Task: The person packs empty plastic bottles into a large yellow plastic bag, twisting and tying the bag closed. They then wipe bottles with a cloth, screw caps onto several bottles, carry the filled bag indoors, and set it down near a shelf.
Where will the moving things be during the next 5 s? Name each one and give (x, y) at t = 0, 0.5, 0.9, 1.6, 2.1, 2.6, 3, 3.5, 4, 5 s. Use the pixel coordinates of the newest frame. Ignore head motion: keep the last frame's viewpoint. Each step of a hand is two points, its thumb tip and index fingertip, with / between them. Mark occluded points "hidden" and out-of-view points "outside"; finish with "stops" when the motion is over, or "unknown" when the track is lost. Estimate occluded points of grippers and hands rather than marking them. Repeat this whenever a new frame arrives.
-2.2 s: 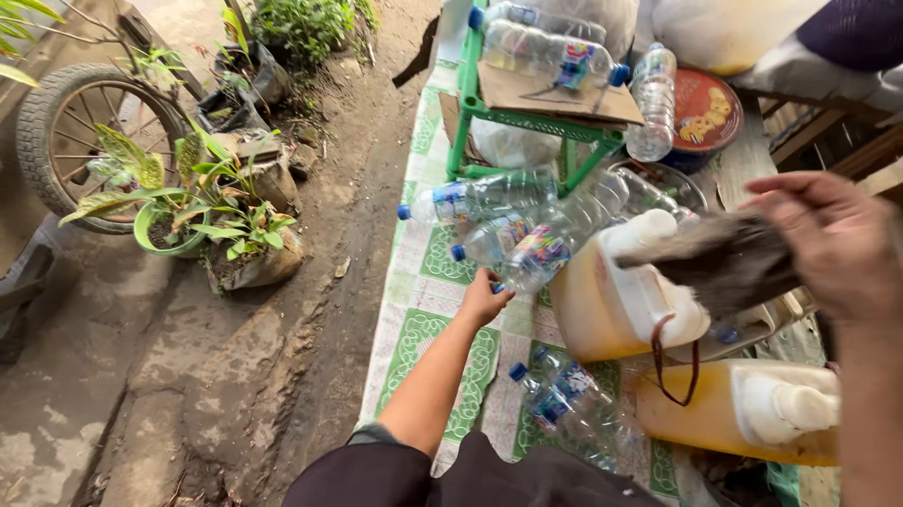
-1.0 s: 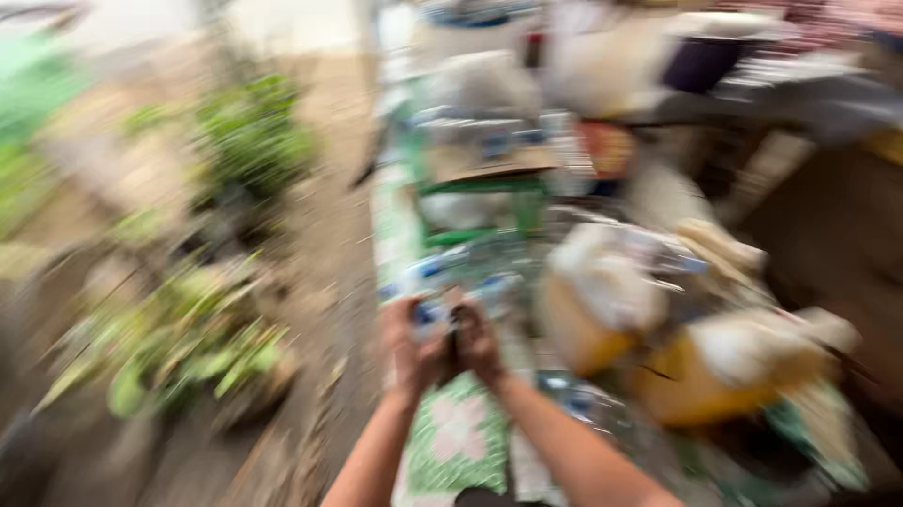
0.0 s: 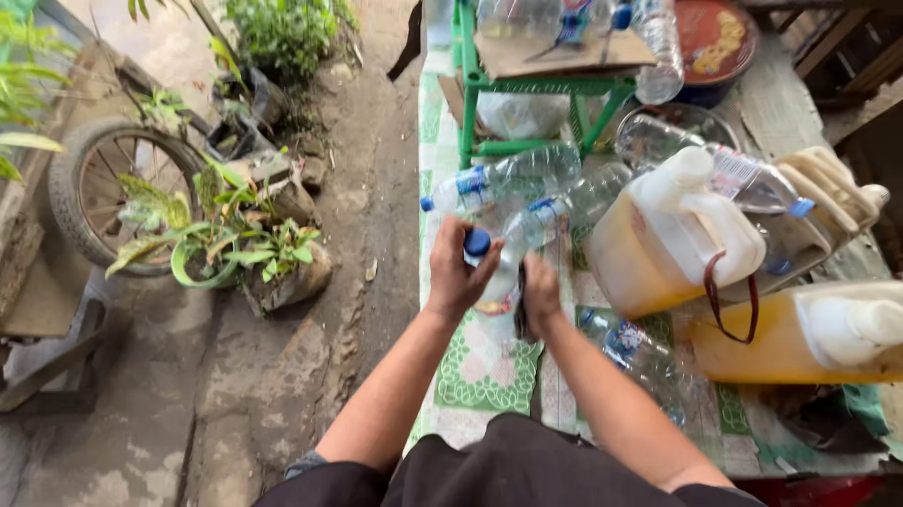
dark brown cloth rag: (523, 307) (512, 296) (530, 307) (644, 194) (547, 212) (495, 253) (542, 264) (525, 284) (547, 251) (567, 259)
large clear bottle with multicoloured label: (490, 282) (485, 272) (494, 272) (523, 200) (528, 125) (483, 121) (513, 120) (469, 160) (417, 181) (453, 162)
left hand: (500, 239)/(474, 230) (479, 228)/(460, 224) (484, 216)/(472, 206) (372, 179)/(388, 194) (471, 233)/(484, 259) (460, 222)/(483, 224) (481, 216)/(473, 211) (511, 220)/(443, 180) (431, 191)/(421, 188) (494, 202)/(446, 173)
right hand: (531, 246)/(515, 249) (513, 268)/(514, 244) (522, 229)/(496, 226) (665, 172)/(648, 157) (537, 192)/(558, 165) (478, 253)/(481, 234) (531, 252)/(524, 241) (504, 272)/(513, 248) (567, 218)/(537, 226) (568, 228)/(556, 219)

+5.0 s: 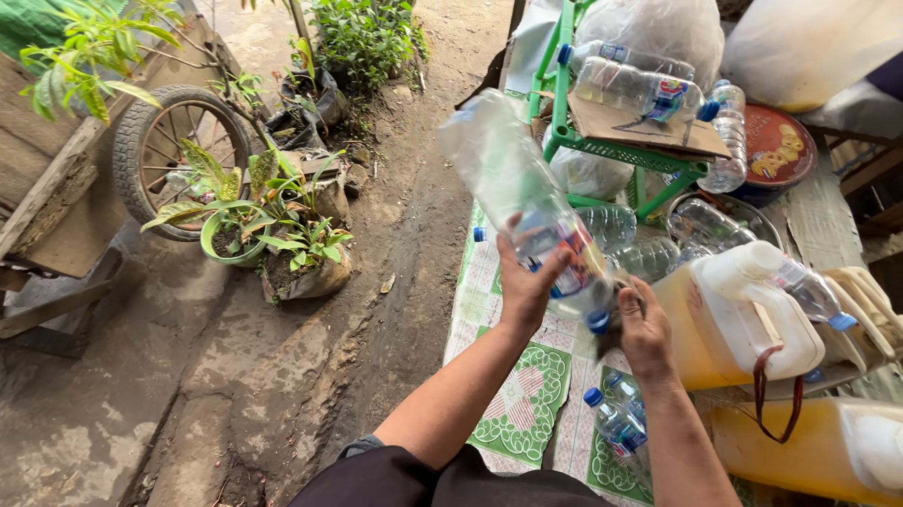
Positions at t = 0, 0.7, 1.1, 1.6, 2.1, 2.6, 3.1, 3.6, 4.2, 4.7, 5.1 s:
dark brown cloth rag: (615, 321) (598, 338) (588, 347) hidden hidden hidden (885, 220) (580, 362) (558, 357) (568, 326) (577, 301)
large clear bottle with multicoloured label: (525, 204) (564, 269) (531, 200) outside (799, 226) stops
large clear Aqua bottle with blue cap: (581, 228) (581, 228) (581, 228) (581, 228) (644, 177) (689, 127) (766, 64) (759, 236) outside outside (829, 415)
left hand: (563, 251)/(518, 213) (567, 313)/(537, 244) (557, 241)/(522, 199) (509, 256)/(492, 210) (494, 259)/(494, 220) (516, 237)/(507, 223) (540, 199)/(533, 180) (584, 297)/(574, 275) (594, 308)/(581, 294) (569, 307)/(560, 286) (564, 274)/(551, 262)
right hand: (624, 291)/(610, 280) (590, 268)/(581, 249) (592, 334)/(601, 309) outside (824, 277)/(859, 276) (821, 266)/(866, 271) (884, 215)/outside (593, 301)/(576, 291) (592, 324)/(576, 306) (579, 314)/(564, 299) (578, 293)/(563, 285)

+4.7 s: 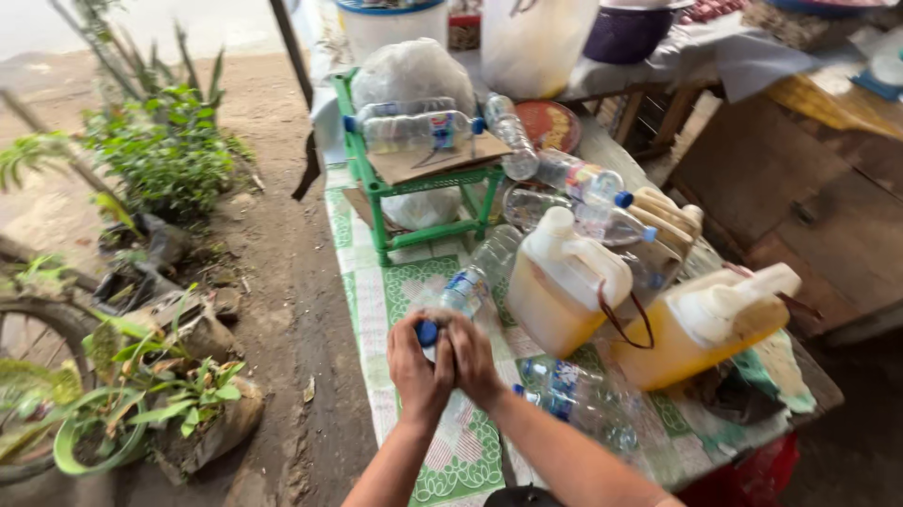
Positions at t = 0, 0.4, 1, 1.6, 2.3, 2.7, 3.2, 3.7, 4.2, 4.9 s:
dark brown cloth rag: (460, 347) (457, 322) (480, 322) (470, 199) (477, 314) (489, 347) (436, 200) (450, 306) (479, 425) (529, 350)
large clear Aqua bottle with blue cap: (435, 342) (428, 354) (416, 331) (462, 196) (424, 219) (432, 276) (453, 301) (385, 278) (412, 302) (451, 391)
left hand: (445, 332)/(427, 320) (428, 307)/(412, 302) (345, 286)/(340, 282) (405, 302)/(426, 310) (411, 304)/(443, 312) (458, 300)/(398, 262) (474, 339)/(424, 288) (417, 300)/(367, 282) (397, 316)/(376, 295) (453, 329)/(431, 318)
right hand: (458, 333)/(442, 326) (453, 314)/(440, 313) (476, 299)/(459, 293) (474, 236)/(500, 195) (442, 301)/(445, 260) (463, 267)/(453, 261) (442, 217)/(452, 220) (440, 302)/(440, 300) (463, 412)/(452, 397) (520, 354)/(531, 338)

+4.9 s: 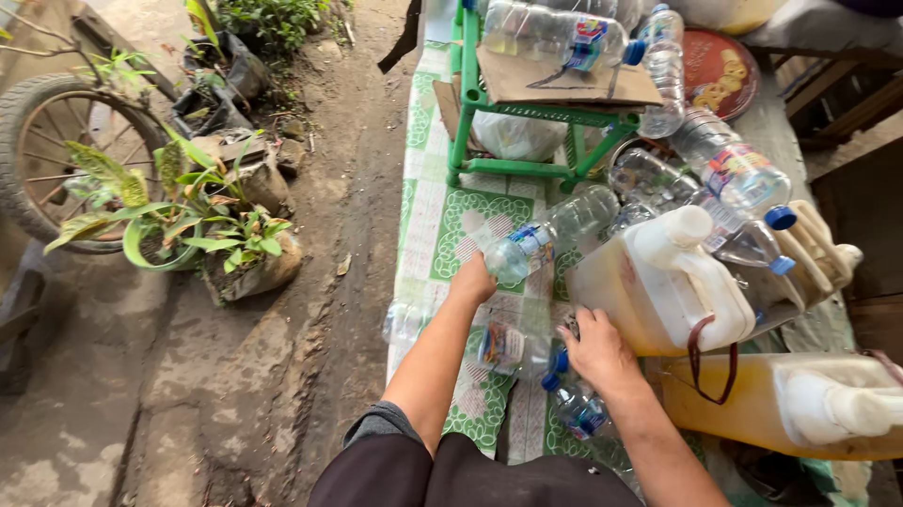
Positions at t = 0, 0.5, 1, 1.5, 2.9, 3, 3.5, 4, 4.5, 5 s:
dark brown cloth rag: (571, 328) (549, 210) (479, 228) (489, 234) (468, 235) (517, 235) (489, 230) (450, 245) (502, 227) (508, 221)
large clear Aqua bottle with blue cap: (547, 237) (500, 238) (467, 239) (478, 236) (526, 230) (497, 243) (497, 241) (521, 234) (484, 258) (499, 240)
left hand: (500, 274)/(481, 253) (453, 236)/(443, 223) (418, 259)/(411, 252) (418, 261)/(414, 249) (420, 267)/(414, 260) (407, 274)/(402, 269) (414, 272)/(409, 263) (435, 268)/(435, 262) (423, 260)/(412, 267) (438, 267)/(437, 255)
right hand: (560, 329)/(578, 316) (543, 222)/(544, 211) (485, 217)/(479, 221) (489, 220)/(485, 222) (450, 256)/(443, 243) (506, 232)/(507, 220) (491, 241)/(485, 239) (456, 252)/(454, 243) (497, 231)/(495, 228) (500, 222)/(496, 220)

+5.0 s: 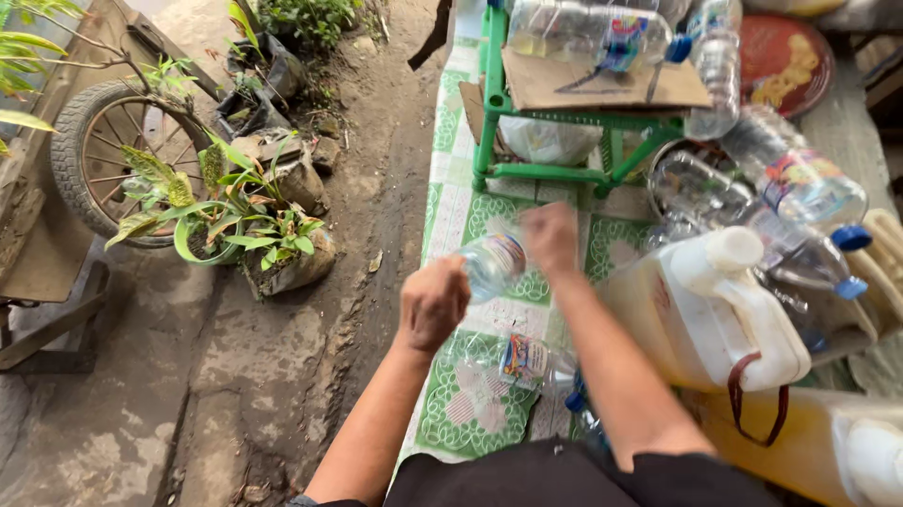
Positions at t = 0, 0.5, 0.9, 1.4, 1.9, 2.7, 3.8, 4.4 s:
dark brown cloth rag: (533, 223) (544, 221) (527, 222) (608, 212) (595, 250) (583, 255) (605, 238) (600, 247)
large clear Aqua bottle with blue cap: (501, 259) (490, 258) (475, 270) (475, 242) (448, 223) (534, 221) (522, 344) (512, 312)
left hand: (455, 272)/(455, 260) (452, 272)/(429, 265) (400, 271)/(396, 275) (346, 218)/(347, 232) (395, 222)/(376, 180) (513, 252)/(489, 208) (520, 389)/(516, 283) (516, 353)/(484, 266)
right hand: (525, 223)/(521, 221) (542, 211)/(543, 212) (532, 208)/(538, 217) (591, 226)/(595, 198) (584, 239)/(579, 236) (566, 245)/(558, 241) (594, 232)/(604, 238) (536, 235)/(571, 220)

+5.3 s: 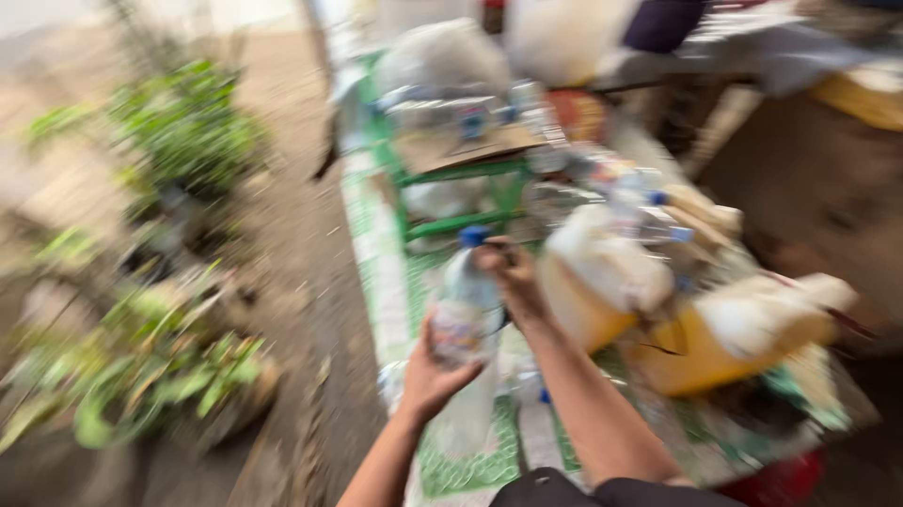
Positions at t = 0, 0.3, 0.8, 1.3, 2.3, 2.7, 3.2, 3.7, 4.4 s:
dark brown cloth rag: (504, 263) (512, 268) (468, 283) (458, 370) (568, 359) (609, 380) (600, 355) (532, 310) (497, 305)
large clear Aqua bottle with blue cap: (463, 338) (393, 359) (380, 368) (372, 303) (470, 262) (469, 281) stops
clear bottle with dark blue label: (573, 410) (573, 410) (573, 410) (573, 410) (573, 410) (600, 419) (574, 395) (501, 336) (476, 343)
left hand: (477, 366)/(431, 313) (485, 364)/(420, 290) (476, 339)/(404, 275) (456, 309)/(353, 279) (496, 300)/(445, 266) (507, 342)/(496, 322) (558, 395)/(545, 340) (519, 318)/(494, 288) (452, 293)/(463, 301)
right hand: (470, 266)/(476, 245) (474, 291)/(479, 239) (454, 290)/(444, 263) (465, 333)/(452, 312) (560, 363)/(559, 348) (563, 422)/(567, 390) (575, 363)/(592, 343) (535, 309)/(524, 290) (500, 323)/(469, 301)

